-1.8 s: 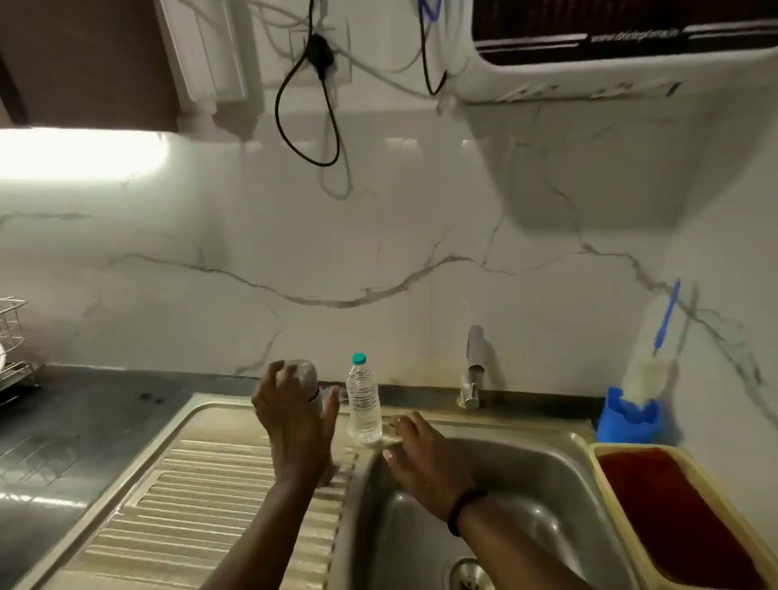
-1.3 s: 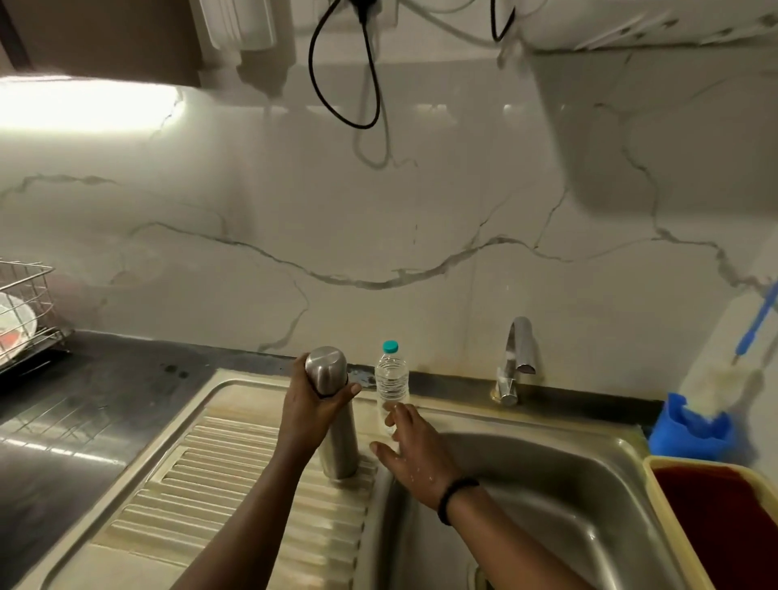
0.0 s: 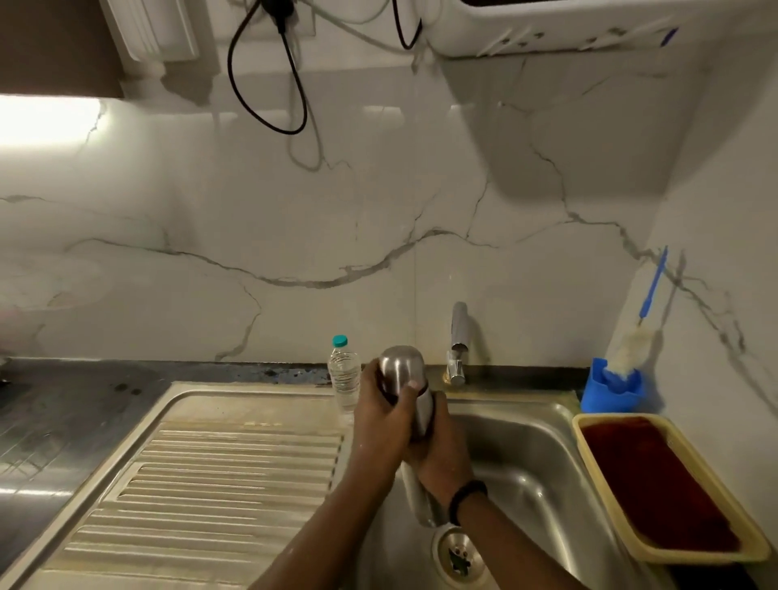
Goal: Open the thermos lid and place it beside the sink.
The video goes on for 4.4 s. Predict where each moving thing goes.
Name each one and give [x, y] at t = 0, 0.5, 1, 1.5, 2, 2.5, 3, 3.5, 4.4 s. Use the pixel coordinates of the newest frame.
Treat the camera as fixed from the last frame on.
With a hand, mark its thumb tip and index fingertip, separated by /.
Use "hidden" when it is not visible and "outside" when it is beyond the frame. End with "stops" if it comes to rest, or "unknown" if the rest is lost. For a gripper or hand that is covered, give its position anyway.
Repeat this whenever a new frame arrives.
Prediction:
steel thermos body: [421, 462] [430, 476] [419, 510] [414, 522] [431, 493] [452, 497] [446, 506] [441, 503] [424, 518]
steel cup lid with black interior: [402, 370] [387, 358] [271, 509] [267, 526] [262, 547] stops
black thermos stopper: hidden [401, 396] [384, 426] [380, 436] [400, 415] [424, 408] [412, 415] [399, 423] [295, 484]
left hand: [420, 379]/[392, 358] [411, 365]/[375, 345] [292, 533]/[266, 501] [323, 470]/[282, 430] [438, 389]/[405, 391] [470, 404]/[416, 388] [456, 411]/[408, 390] [426, 419]/[394, 397] [309, 502]/[296, 462]
right hand: [385, 424]/[401, 405] [389, 469]/[411, 418] [378, 503]/[400, 456] [372, 520]/[392, 463] [393, 497]/[407, 457] [410, 488]/[433, 435] [397, 499]/[419, 441] [397, 497]/[419, 440] [383, 519]/[407, 471]

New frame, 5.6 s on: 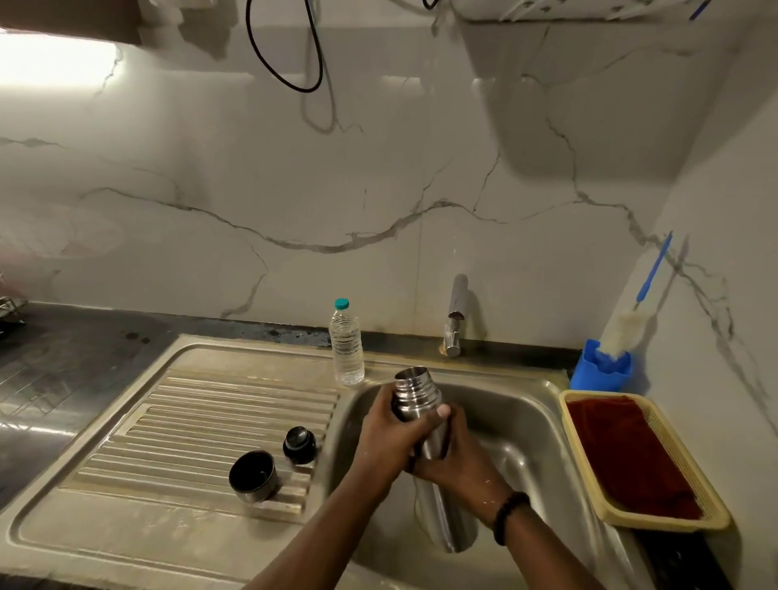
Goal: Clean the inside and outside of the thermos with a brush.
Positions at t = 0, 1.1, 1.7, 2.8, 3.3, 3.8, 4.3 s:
steel thermos body: [434, 462] [447, 400] [440, 389] [470, 433] [473, 432] [451, 425] [423, 417]
blue and white bottle brush: [626, 327] [626, 327] [626, 327] [626, 327] [635, 314] [625, 290] [501, 356]
left hand: [447, 414]/[421, 387] [424, 397]/[464, 426] [406, 395]/[435, 430] [492, 419]/[460, 392] [500, 424]/[471, 395] [476, 413]/[446, 385] [442, 399]/[408, 378]
right hand: [397, 465]/[421, 413] [462, 412]/[440, 375] [425, 399]/[440, 368] [602, 332]/[583, 311] [638, 308]/[629, 307] [610, 310]/[607, 292] [484, 366]/[486, 350]

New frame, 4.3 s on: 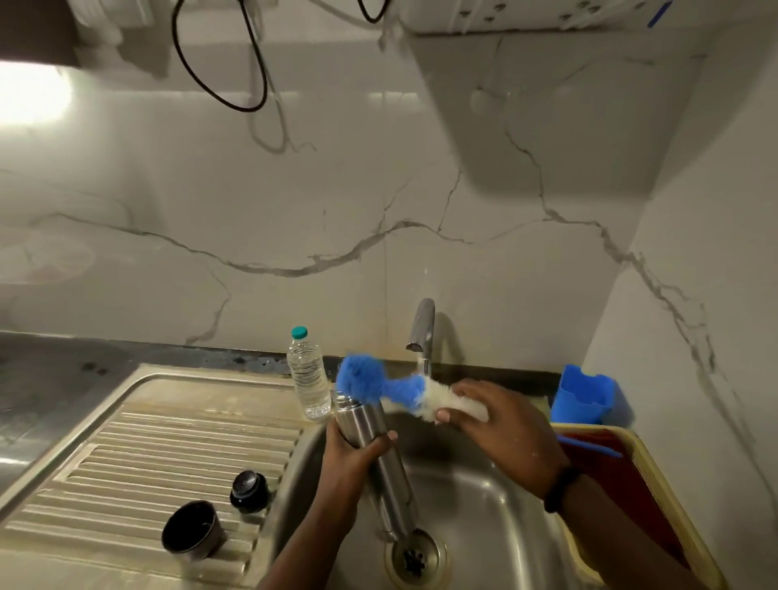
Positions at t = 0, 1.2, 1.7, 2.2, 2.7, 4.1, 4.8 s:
steel thermos body: [378, 462] [348, 403] [326, 343] [296, 335] [318, 339] [301, 339] [301, 330]
blue and white bottle brush: [447, 403] [459, 390] [442, 372] [400, 403] [411, 405] [373, 368] [365, 369]
left hand: [398, 442]/[365, 416] [386, 433]/[384, 375] [337, 362]/[306, 352] [327, 325]/[312, 330] [347, 332]/[335, 331] [316, 326]/[321, 326] [312, 320]/[323, 320]
right hand: [436, 410]/[443, 389] [453, 400]/[463, 363] [484, 390]/[484, 399] [435, 430]/[425, 435] [443, 430]/[436, 458] [403, 385]/[408, 372] [419, 397]/[414, 396]

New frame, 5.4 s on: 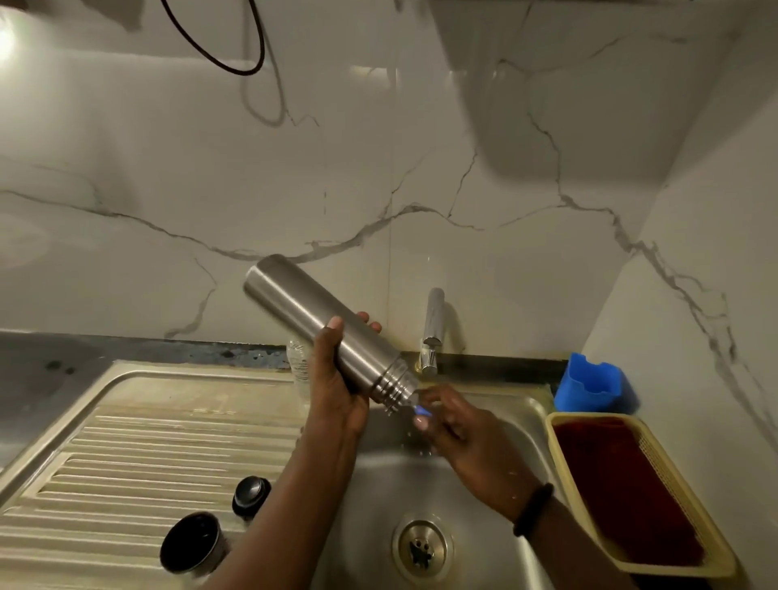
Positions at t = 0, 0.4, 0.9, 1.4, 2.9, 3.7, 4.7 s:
steel thermos body: [328, 331] [327, 335] [317, 338] [322, 327] [340, 330] [347, 331] [331, 290]
blue and white bottle brush: [416, 406] [409, 406] [415, 395] [413, 394] [413, 408] [419, 408] [436, 437]
left hand: [348, 321]/[349, 318] [343, 331]/[344, 319] [329, 323]/[334, 329] [326, 321]/[328, 324] [331, 317]/[339, 325] [375, 323]/[358, 325] [357, 285]/[332, 289]
right hand: [424, 416]/[420, 416] [433, 419]/[424, 435] [439, 415]/[433, 415] [441, 417]/[439, 416] [433, 418]/[424, 425] [443, 417]/[431, 437] [473, 466]/[475, 501]

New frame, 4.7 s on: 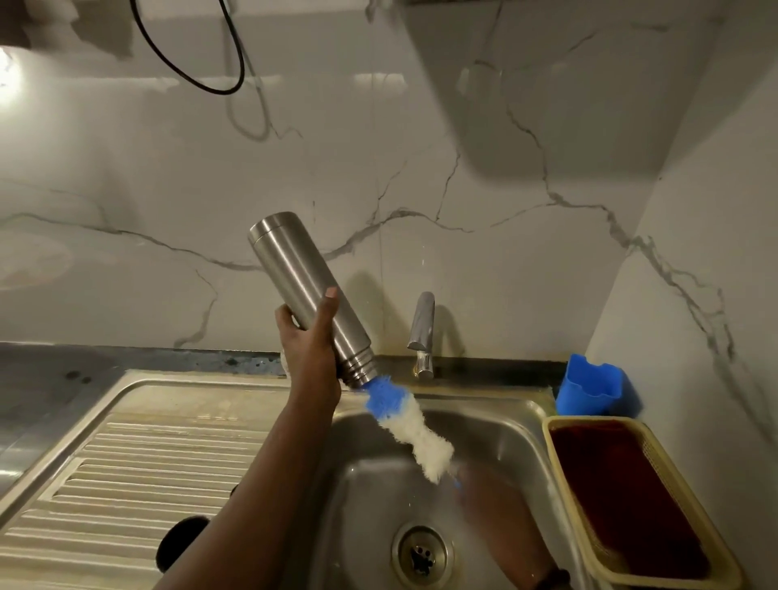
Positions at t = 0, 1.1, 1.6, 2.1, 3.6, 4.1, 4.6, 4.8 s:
steel thermos body: [311, 298] [253, 328] [291, 335] [332, 343] [353, 350] [356, 352] stops
blue and white bottle brush: [421, 443] [413, 442] [348, 410] [371, 417] [354, 440] [368, 431] [384, 426] [374, 407]
left hand: [334, 293]/[314, 296] [257, 316]/[279, 324] unknown
right hand: [458, 471]/[459, 508] [445, 484]/[447, 483] [413, 415]/[411, 444] [425, 423]/[407, 423] [419, 427]/[411, 434] [433, 417]/[432, 437] [440, 431]/[436, 454] [426, 415]/[422, 443]

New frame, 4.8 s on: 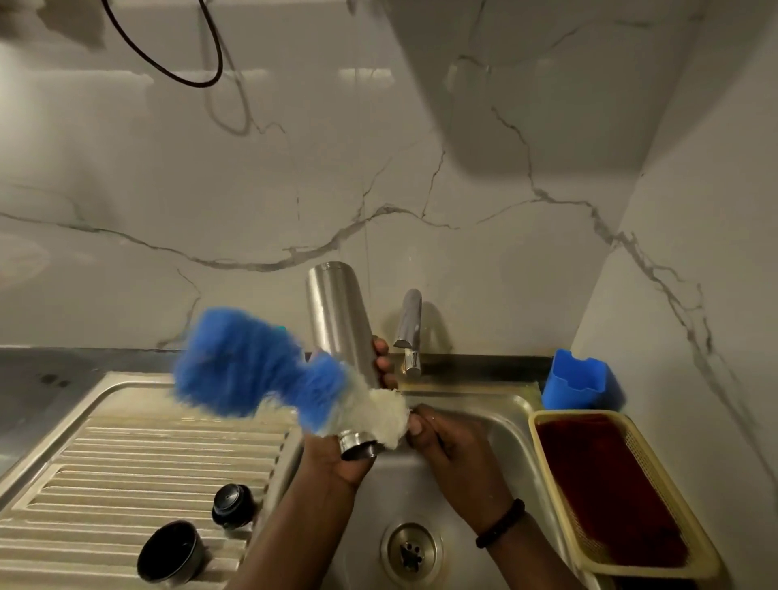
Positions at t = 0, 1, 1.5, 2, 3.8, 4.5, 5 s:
steel thermos body: [344, 353] [391, 355] [381, 364] [370, 374] [387, 399] [386, 397] [380, 400]
blue and white bottle brush: [359, 406] [393, 387] [373, 397] [380, 349] [391, 287] [394, 291] [400, 341]
left hand: [321, 388]/[362, 364] [382, 376]/[403, 378] unknown
right hand: [411, 413]/[408, 441] [422, 407]/[407, 396] [437, 405]/[422, 413] [431, 366]/[424, 379] [445, 301]/[434, 322] [438, 325]/[435, 344] [444, 363]/[436, 381]

